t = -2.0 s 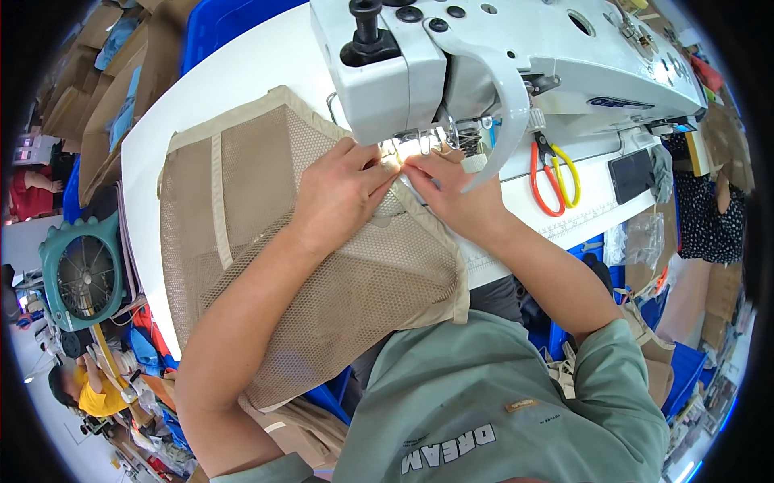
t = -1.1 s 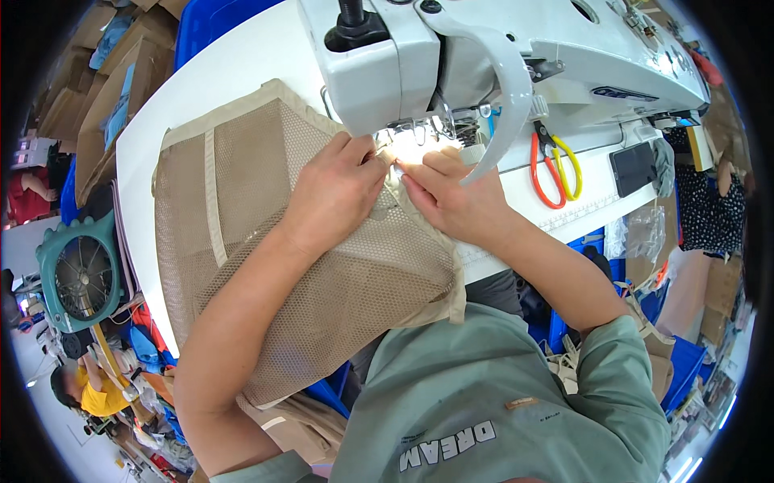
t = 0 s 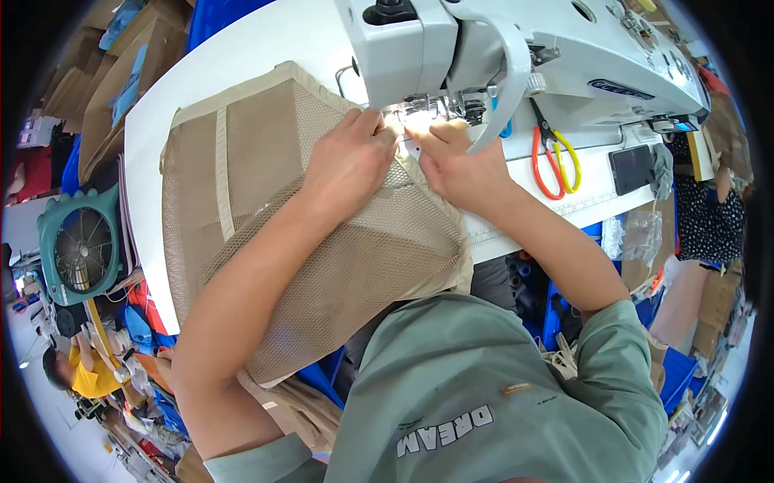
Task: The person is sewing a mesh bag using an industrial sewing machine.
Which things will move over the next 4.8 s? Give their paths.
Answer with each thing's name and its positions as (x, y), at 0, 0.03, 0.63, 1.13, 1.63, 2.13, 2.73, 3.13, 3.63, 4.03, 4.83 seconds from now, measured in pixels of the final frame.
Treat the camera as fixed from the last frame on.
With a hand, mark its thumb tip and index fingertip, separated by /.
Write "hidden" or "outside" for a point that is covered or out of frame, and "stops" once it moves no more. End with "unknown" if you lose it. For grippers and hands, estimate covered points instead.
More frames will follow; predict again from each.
tan mesh bag with beige trim: (308, 223) (308, 224) (311, 222) (307, 223) (308, 224) (310, 221) (290, 276) (301, 304) (319, 385) (315, 392) (295, 384)
left hand: (390, 147)/(388, 140) (390, 146)/(387, 141) (394, 149)/(386, 145) (388, 148)/(391, 137) (387, 146)/(389, 136) (391, 138)/(386, 129) (318, 173)/(328, 156) (302, 193)/(314, 171) (283, 337)/(267, 321) (290, 351)/(262, 342) (302, 348)/(280, 343)
right hand: (431, 156)/(416, 141) (432, 155)/(416, 140) (428, 149)/(414, 136) (426, 156)/(412, 142) (429, 155)/(415, 140) (427, 156)/(438, 160) (387, 221)/(399, 217) (407, 266)/(415, 257) (371, 300)/(348, 296) (321, 293)/(312, 305) (321, 323)/(329, 328)

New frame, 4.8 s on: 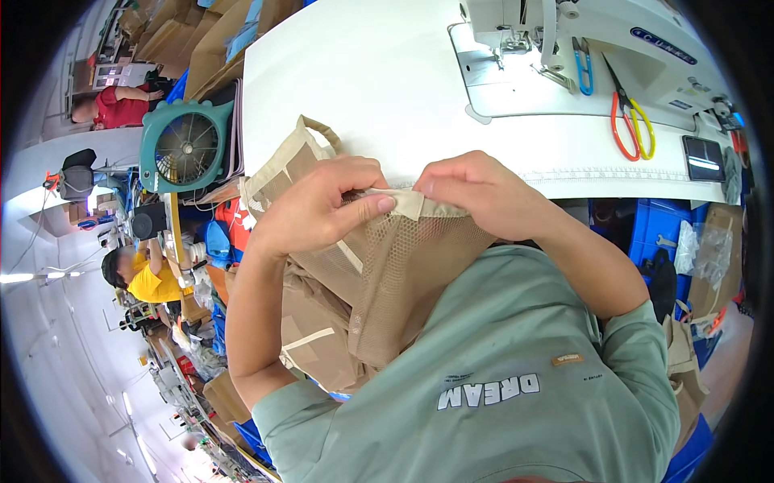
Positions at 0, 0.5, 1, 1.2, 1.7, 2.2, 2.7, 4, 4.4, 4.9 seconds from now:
tan mesh bag with beige trim: (375, 248) (372, 250) (370, 246) (371, 258) (380, 265) (378, 263) (252, 312) hidden hidden hidden
tan mesh bag with beige trim: hidden hidden hidden hidden hidden hidden hidden (369, 96) (392, 119) (384, 127)
left hand: (394, 206)/(373, 207) (380, 200)/(351, 205) (360, 176)/(332, 183) (354, 201)/(336, 195) (352, 253)/(357, 237) (298, 249)/(299, 238) (134, 175)/(128, 169) (459, 21)/(462, 8) (458, 27)/(451, 13) (451, 27)/(450, 15)
right hand: (417, 191)/(420, 206) (415, 202)/(423, 219) (418, 208)/(437, 220) (427, 215)/(438, 216) (475, 229)/(460, 217) (451, 228)/(450, 219) (247, 249)/(268, 253) (470, 168)/(466, 153) (502, 202)/(489, 213) (477, 157)/(486, 120)

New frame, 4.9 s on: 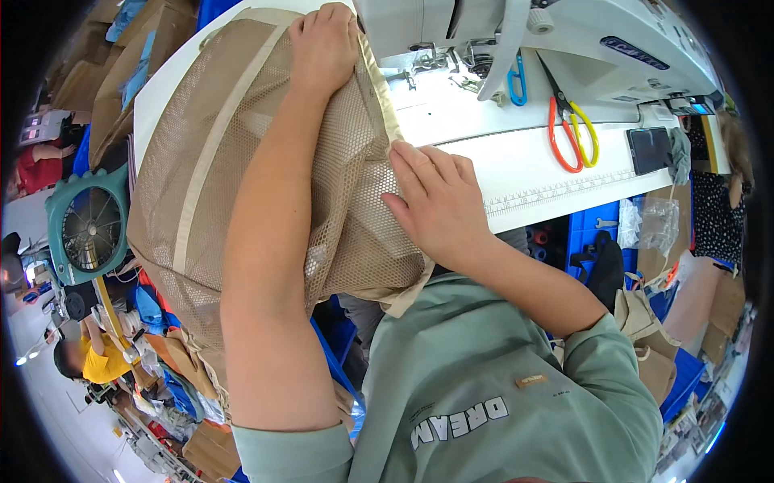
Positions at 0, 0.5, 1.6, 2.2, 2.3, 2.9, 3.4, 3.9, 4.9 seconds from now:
tan mesh bag with beige trim: (278, 181) (289, 203) (261, 173) (284, 186) (285, 185) (295, 178) (299, 151) (298, 137) (301, 130)
left hand: (349, 39)/(347, 24) (320, 69)/(324, 53) (374, 113)/(366, 79) (400, 116)/(390, 88) (400, 115)/(389, 84) (386, 82)/(370, 55) (388, 60)/(387, 45) stops
right hand: (390, 201)/(395, 156) (392, 196)/(395, 154) (346, 258)/(341, 224) (407, 304)/(402, 283) (419, 300)/(414, 275) (423, 176)/(420, 141) (427, 160)/(422, 117) (433, 152)/(428, 111) (434, 149)/(429, 108)

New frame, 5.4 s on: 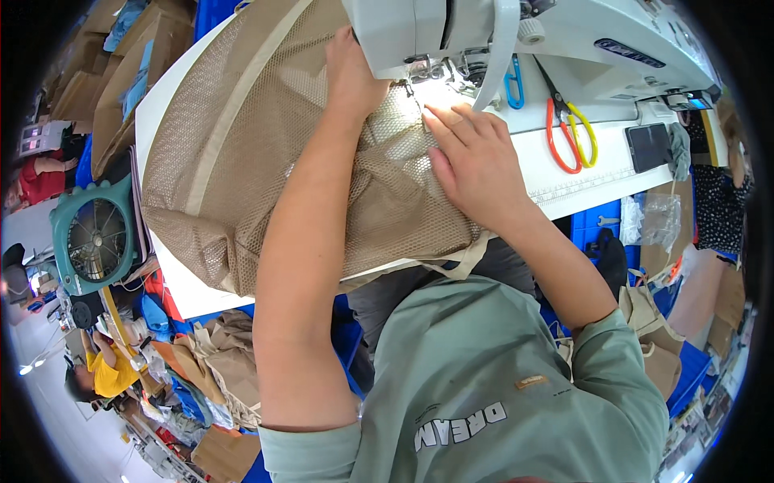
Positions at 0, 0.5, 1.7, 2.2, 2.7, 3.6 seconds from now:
left hand: (392, 66)/(391, 49) (392, 63)/(392, 46) (406, 164)/(418, 134) (402, 174)/(419, 139) (406, 174)/(414, 151) (397, 162)/(412, 144)
right hand: (434, 152)/(431, 116) (433, 150)/(425, 113) (459, 158)/(463, 154) (425, 123)/(445, 115) (429, 115)/(450, 112) (435, 115)/(453, 113)

